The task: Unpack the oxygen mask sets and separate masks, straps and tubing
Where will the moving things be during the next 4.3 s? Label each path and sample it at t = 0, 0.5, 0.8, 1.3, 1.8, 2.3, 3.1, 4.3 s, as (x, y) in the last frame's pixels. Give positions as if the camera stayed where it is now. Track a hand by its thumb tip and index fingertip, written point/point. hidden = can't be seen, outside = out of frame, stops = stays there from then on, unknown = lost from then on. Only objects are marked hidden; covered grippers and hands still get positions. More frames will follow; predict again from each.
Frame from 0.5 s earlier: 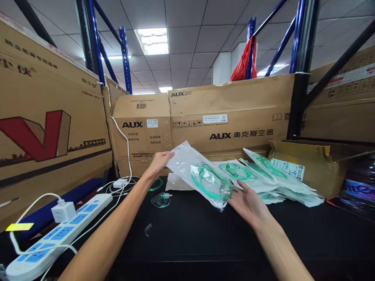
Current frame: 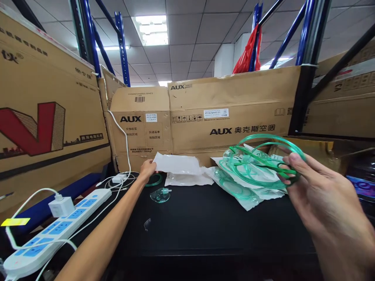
white and clear plastic pouch: (178, 164) (188, 173) (189, 175) (189, 174) (184, 175) stops
coiled green oxygen tubing: (267, 160) (234, 188) (217, 203) (212, 218) (212, 229) (211, 234) (210, 231) (219, 227)
clear green oxygen mask: (236, 162) (211, 192) (200, 206) (196, 208) (197, 208) (201, 215) (205, 217) (183, 218)
green elastic strap: (264, 164) (230, 192) (216, 203) (206, 206) (207, 210) (207, 222) (204, 225) (187, 243)
left hand: (159, 160)/(157, 159) (177, 172)/(174, 168) (185, 177)/(183, 173) (201, 180)/(198, 176) (209, 220)/(200, 202) (207, 231)/(204, 214) (205, 206)/(204, 216) (209, 214)/(205, 205)

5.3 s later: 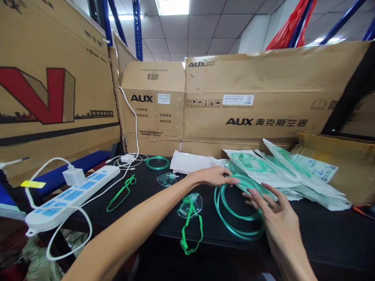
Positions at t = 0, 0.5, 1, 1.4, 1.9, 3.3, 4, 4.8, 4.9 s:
coiled green oxygen tubing: (241, 207) (246, 193) (245, 189) (194, 151) (157, 160) stops
clear green oxygen mask: (190, 205) (190, 205) (190, 205) (190, 205) (190, 205) (211, 192) (213, 194) (219, 194) (218, 195)
green elastic strap: (191, 230) (191, 230) (191, 230) (191, 230) (191, 230) (195, 207) (201, 200) (201, 212) (201, 212)
left hand: (244, 182)/(233, 187) (235, 182)/(234, 182) (232, 173)/(228, 179) (183, 147)/(182, 150) (151, 152)/(148, 151) (209, 184)/(205, 186) (204, 195)/(205, 200) (212, 203)/(212, 202) (211, 203)/(211, 203)
right hand: (251, 190)/(259, 185) (246, 188)/(250, 187) (252, 186)/(255, 192) (202, 150)/(201, 151) (172, 139)/(172, 138) (213, 192)/(215, 187) (211, 192)/(211, 186) (213, 194)/(216, 185) (213, 194)/(214, 185)

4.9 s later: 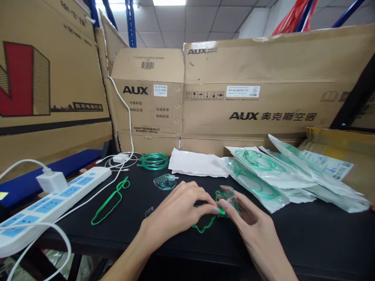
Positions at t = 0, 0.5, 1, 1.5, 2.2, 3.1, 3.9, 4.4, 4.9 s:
clear green oxygen mask: (227, 201) (234, 202) (227, 205) (235, 203) (229, 204) (244, 197) (233, 205) (217, 203) (218, 207)
green elastic strap: (207, 222) (201, 214) (210, 219) (200, 207) (212, 222) (213, 210) (119, 196) stops
left hand: (220, 212)/(219, 212) (204, 198)/(205, 200) (214, 194)/(223, 194) (200, 188)/(205, 191) (207, 195)/(210, 200) (208, 184)/(212, 188) (132, 176)/(129, 167) (212, 194)/(212, 206) (211, 203)/(216, 209)
right hand: (222, 201)/(222, 189) (232, 198)/(230, 187) (225, 208)/(220, 192) (233, 200)/(227, 187) (228, 205)/(222, 194) (242, 196)/(240, 187) (227, 205)/(224, 189) (212, 209)/(208, 189) (214, 210)/(209, 191)

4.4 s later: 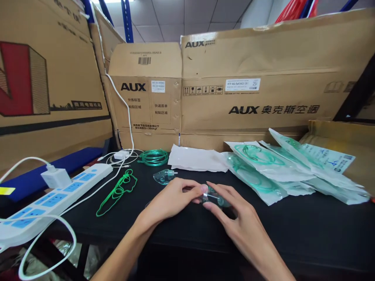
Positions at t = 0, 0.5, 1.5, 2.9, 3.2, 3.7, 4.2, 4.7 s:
clear green oxygen mask: (214, 197) (215, 201) (219, 205) (217, 203) (218, 204) (221, 210) (213, 199) (217, 199)
small metal nose clip: (206, 194) (207, 200) (216, 195) (216, 190) (217, 191) (215, 198) (206, 194) (208, 195)
left hand: (209, 187)/(209, 199) (207, 196)/(212, 202) (216, 194)/(212, 190) (218, 196)/(219, 197) (219, 197)/(220, 199) (219, 205)/(221, 195) (210, 205)/(212, 189) (209, 205)/(217, 189)
right hand: (208, 202)/(206, 183) (211, 202)/(207, 185) (220, 195)/(215, 187) (217, 198)/(213, 187) (218, 198)/(213, 188) (218, 195)/(210, 191) (213, 205)/(213, 189) (213, 201)/(211, 191)

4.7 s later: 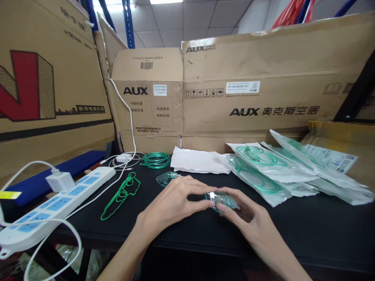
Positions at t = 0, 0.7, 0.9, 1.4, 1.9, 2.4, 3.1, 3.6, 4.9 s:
clear green oxygen mask: (221, 201) (218, 204) (219, 203) (217, 203) (198, 182) (174, 179) stops
small metal nose clip: (212, 197) (178, 193) (164, 209) (153, 210) stops
white and clear plastic pouch: (266, 161) (266, 161) (266, 161) (266, 161) (266, 161) (266, 161) (266, 161) (266, 157) (247, 141)
coiled green oxygen tubing: (261, 157) (261, 157) (261, 157) (261, 157) (261, 157) (261, 157) (261, 157) (262, 154) (246, 136)
left hand: (214, 206)/(222, 190) (180, 197)/(181, 192) (165, 213)/(165, 210) (155, 221)/(164, 202) (166, 180)/(168, 170) (167, 180)/(168, 173) (170, 162)/(172, 157) (249, 149)/(246, 159) (242, 135)/(236, 141)
right hand: (218, 203)/(215, 193) (214, 205)/(213, 195) (214, 205)/(212, 196) (214, 205)/(212, 195) (197, 184)/(193, 172) (174, 182)/(171, 172) (176, 173)/(175, 164) (282, 163)/(275, 166) (276, 176)/(280, 170)

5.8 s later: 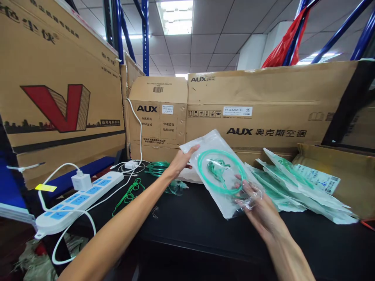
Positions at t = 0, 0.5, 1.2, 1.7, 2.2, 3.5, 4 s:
white and clear plastic pouch: (218, 170) (204, 167) (196, 171) (201, 172) stops
coiled green oxygen tubing: (221, 172) (223, 182) (231, 211) (228, 216) (223, 217) (218, 221) (216, 221)
oxygen mask with green strap: (218, 169) (217, 178) (218, 205) (214, 208) (210, 209) (207, 214) (203, 219)
left hand: (199, 146)/(200, 151) (179, 149)/(178, 152) (175, 162)/(173, 159) (203, 179)/(203, 175) (219, 178)/(215, 173) (213, 229)/(210, 214) (212, 215)/(208, 222)
right hand: (241, 181)/(237, 176) (243, 183)/(240, 182) (246, 201)/(241, 200) (243, 201)/(245, 218) (237, 202)/(237, 216) (217, 220)/(215, 220) (215, 218)/(216, 225)

